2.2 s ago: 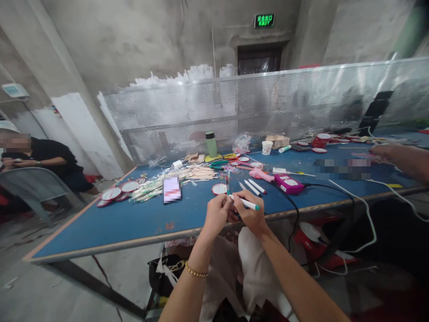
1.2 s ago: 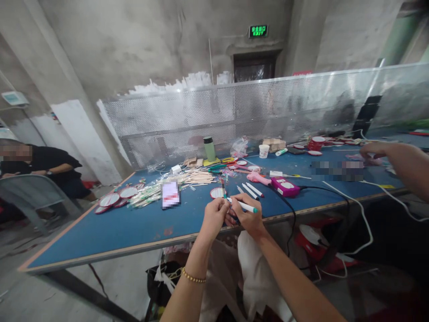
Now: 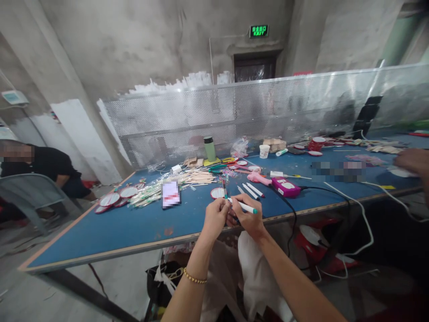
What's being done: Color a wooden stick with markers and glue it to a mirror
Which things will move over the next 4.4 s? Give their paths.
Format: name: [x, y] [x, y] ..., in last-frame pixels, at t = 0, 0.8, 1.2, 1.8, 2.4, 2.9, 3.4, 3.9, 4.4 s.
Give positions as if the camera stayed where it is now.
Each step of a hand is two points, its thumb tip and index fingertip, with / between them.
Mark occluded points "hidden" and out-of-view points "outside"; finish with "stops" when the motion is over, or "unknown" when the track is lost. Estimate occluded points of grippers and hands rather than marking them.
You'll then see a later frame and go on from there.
left hand: [234, 201]/[229, 210] [235, 202]/[230, 209] [234, 202]/[230, 206] [234, 203]/[230, 204] [233, 203]/[229, 205] [230, 201]/[228, 202] [228, 197]/[225, 201] [229, 201]/[225, 199] [230, 200]/[226, 204]

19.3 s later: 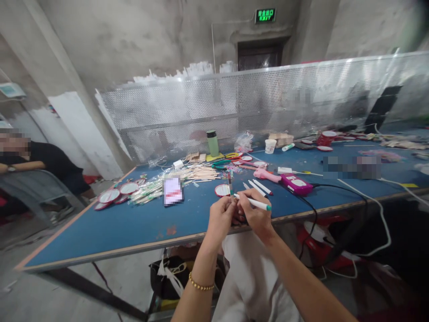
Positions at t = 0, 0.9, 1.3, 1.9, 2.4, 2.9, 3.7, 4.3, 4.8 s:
white marker with teal end: [254, 202] [252, 204] [251, 202] [253, 202] [253, 203] [252, 202] [255, 202] [274, 189] hidden
right hand: [240, 193]/[238, 200] [239, 194]/[237, 201] [239, 194]/[236, 201] [240, 193]/[238, 201] [240, 194]/[236, 199] [240, 194]/[236, 199] [242, 193]/[239, 199] [262, 188]/[258, 184] [255, 185]/[247, 183]

